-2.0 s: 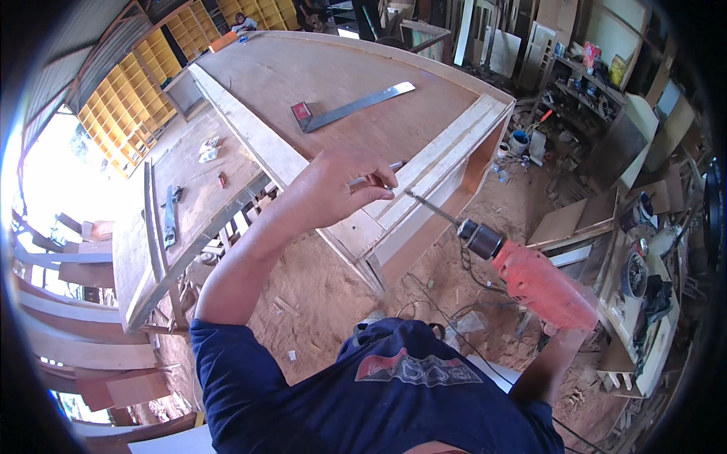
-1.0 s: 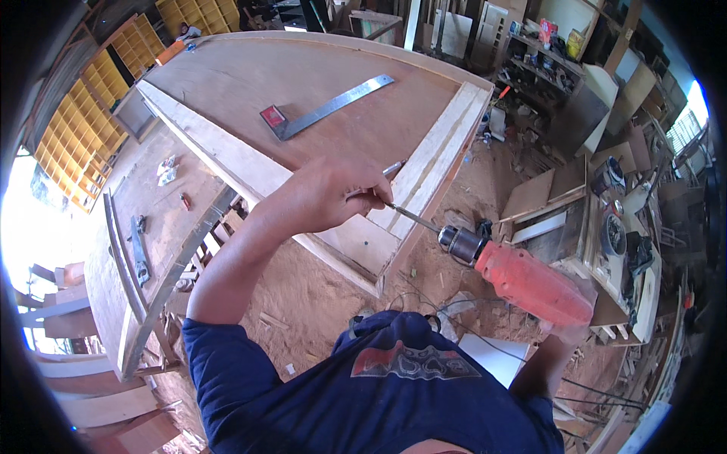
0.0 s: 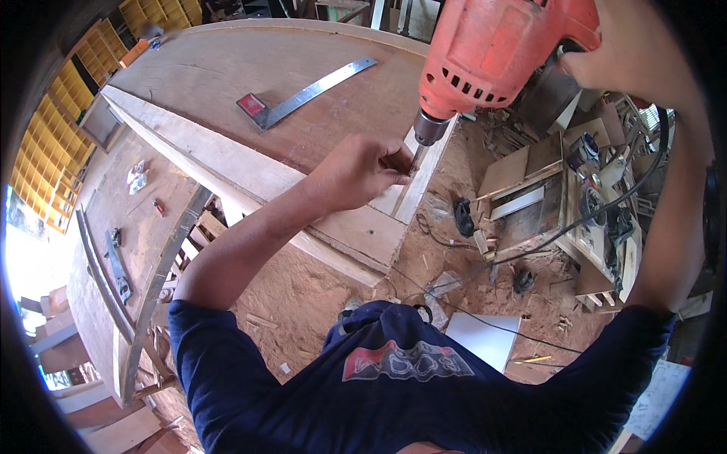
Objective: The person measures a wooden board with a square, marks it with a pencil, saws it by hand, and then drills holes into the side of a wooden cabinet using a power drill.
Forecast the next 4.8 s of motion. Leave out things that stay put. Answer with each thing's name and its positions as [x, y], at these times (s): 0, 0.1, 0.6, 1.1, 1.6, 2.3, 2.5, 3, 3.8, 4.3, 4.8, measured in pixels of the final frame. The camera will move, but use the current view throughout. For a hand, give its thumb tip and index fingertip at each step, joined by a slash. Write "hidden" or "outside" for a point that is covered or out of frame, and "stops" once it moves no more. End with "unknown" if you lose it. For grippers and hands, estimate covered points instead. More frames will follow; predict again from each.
red power drill: [486, 48] [478, 41] [467, 46] [473, 56] [479, 62] [471, 68] [476, 70] [470, 80] [474, 85] [483, 76] [597, 147]
left hand: [404, 182]/[410, 171] [403, 179]/[409, 167] [397, 180]/[395, 173] [394, 183]/[397, 173] [392, 178]/[406, 163] [392, 178]/[398, 165] [391, 179]/[401, 164] [391, 181]/[406, 166] [391, 180]/[414, 159] [389, 180]/[407, 162] [396, 191]/[396, 179]
right hand: [584, 61]/outside [572, 62]/outside [556, 74]/outside [560, 88]/[513, 9] [567, 96]/[522, 19] [560, 96]/[513, 20] [556, 98]/[510, 23] [554, 101]/[507, 27] [556, 109]/[509, 33] [563, 102]/[519, 27] [617, 174]/[635, 143]

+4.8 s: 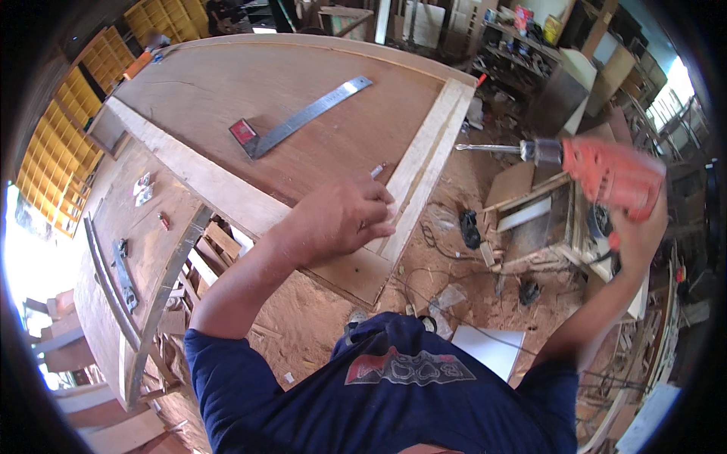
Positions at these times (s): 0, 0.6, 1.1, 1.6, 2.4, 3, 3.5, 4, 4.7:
red power drill: [602, 170] [566, 223] [563, 304] [576, 281] [585, 197] [579, 192] [552, 49] [496, 26] [491, 27]
small dark screw: hidden hidden hidden hidden [537, 126] [508, 120] [463, 90] stops
left hand: [383, 224]/[384, 212] [337, 101]/[334, 100] [326, 47]/[325, 48] [394, 53]/[394, 45] [494, 134]/[497, 120] [474, 130]/[476, 121] [446, 102]/[447, 89] [455, 92]/[453, 78] [455, 94]/[446, 85]
right hand: [622, 199]/[644, 165] [549, 247]/[569, 239] [542, 313]/[560, 316] [556, 294]/[576, 294] [576, 214]/[606, 201] [576, 207]/[606, 193] [582, 66]/[590, 28] [542, 21]/outside [536, 20]/outside

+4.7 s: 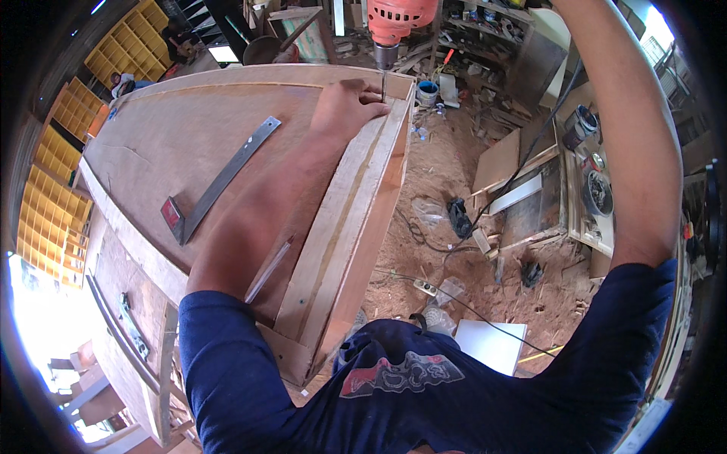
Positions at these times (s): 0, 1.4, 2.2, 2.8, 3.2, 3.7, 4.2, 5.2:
red power drill: [398, 14] [394, 18] [407, 16] [407, 20] [408, 22] [405, 22] [417, 26] [529, 235]
left hand: [386, 107]/[377, 95] [387, 85]/[381, 77] outside outside outside outside outside [363, 197]/[331, 164]
right hand: outside outside outside outside outside outside outside [521, 257]/[536, 243]

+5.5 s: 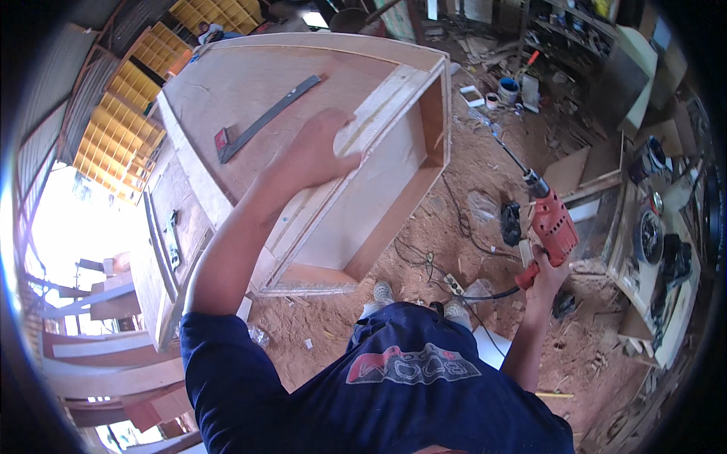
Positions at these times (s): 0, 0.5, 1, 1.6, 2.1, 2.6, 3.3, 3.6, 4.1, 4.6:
red power drill: [552, 225] [550, 221] [547, 267] [605, 346] [580, 392] [591, 370] [616, 315] [614, 315] [615, 300] [616, 214]
left hand: [354, 158]/[348, 121] [336, 198]/[338, 149] [385, 174]/[402, 135] [560, 240]/[571, 221] [518, 302]/[512, 301] [559, 258]/[553, 262] [575, 200]/[573, 198] [562, 221]/[561, 231] [600, 219]/[598, 220] [607, 135]/[605, 137]
right hand: [535, 249]/[551, 241] [526, 243]/[535, 241] [520, 282]/[533, 281] [586, 346]/[595, 355] [573, 385]/[574, 402] [585, 355]/[583, 374] [610, 298]/[610, 320] [606, 300]/[606, 318] [606, 283]/[607, 306] [607, 196]/[610, 217]

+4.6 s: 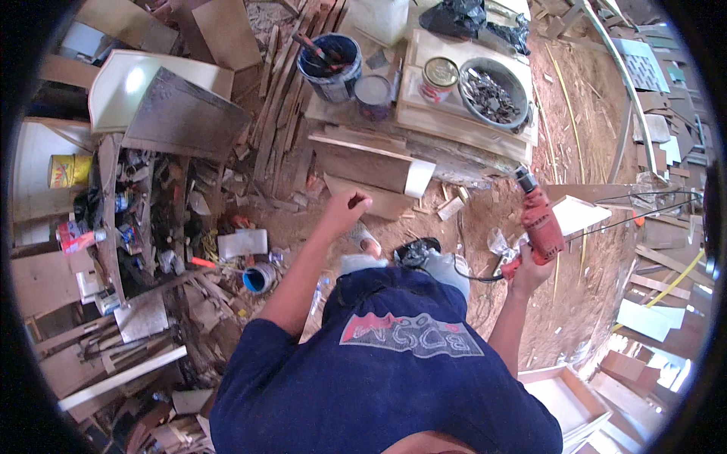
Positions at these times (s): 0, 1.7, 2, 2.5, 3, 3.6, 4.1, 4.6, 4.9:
red power drill: [542, 225] [297, 147] [303, 188] [359, 337] [391, 402] [443, 336] [416, 410] hidden hidden
left hand: [368, 203]/[367, 201] [266, 109]/[284, 121] [303, 131]/[309, 146] [413, 316]/[405, 316] [434, 390]/[422, 389] [449, 343]/[447, 338] [413, 413]/[412, 409] outside/[384, 451] outside/[381, 452]
right hand: [524, 243]/[548, 236] [319, 189]/[321, 172] [293, 225]/[312, 182] [325, 347]/[368, 356] [360, 409]/[396, 418] outside outside outside outside

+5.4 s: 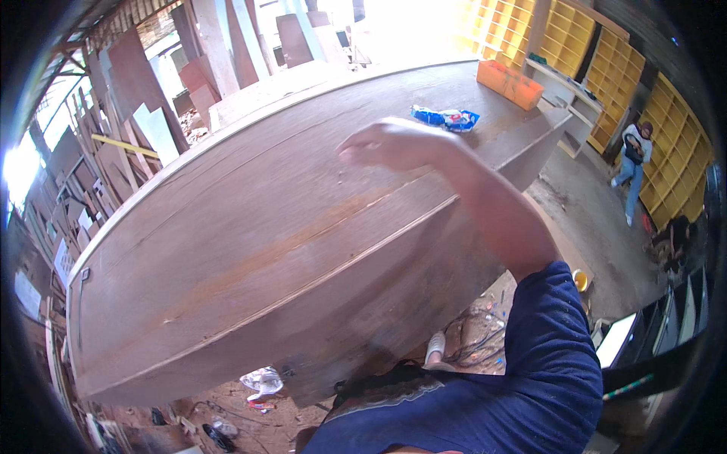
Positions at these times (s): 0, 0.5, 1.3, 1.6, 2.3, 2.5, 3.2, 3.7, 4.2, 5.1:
orange plastic parts box: [509, 85] [508, 84] [290, 136] [271, 202] [278, 207] [278, 207] [281, 205] [280, 208] [254, 205] [254, 205]
small metal hardware piece: hidden hidden hidden hidden hidden hidden hidden hidden [270, 163] [263, 447]
left hand: [328, 405]/[330, 406] [386, 409]/[387, 408] [364, 415]/[368, 412] [355, 423]/[356, 419] [329, 410]/[332, 409] [332, 417]/[334, 411] [335, 419]/[335, 413] [327, 413]/[334, 411] [334, 423]/[336, 419] outside
right hand: [356, 153]/[358, 146] [521, 92]/[526, 83] [338, 124]/[344, 121] [322, 175]/[319, 168] [308, 156]/[312, 160] [313, 157]/[317, 159] [314, 159]/[311, 170] [308, 165]/[309, 170] [267, 153]/[269, 153] [273, 445]/[268, 440]

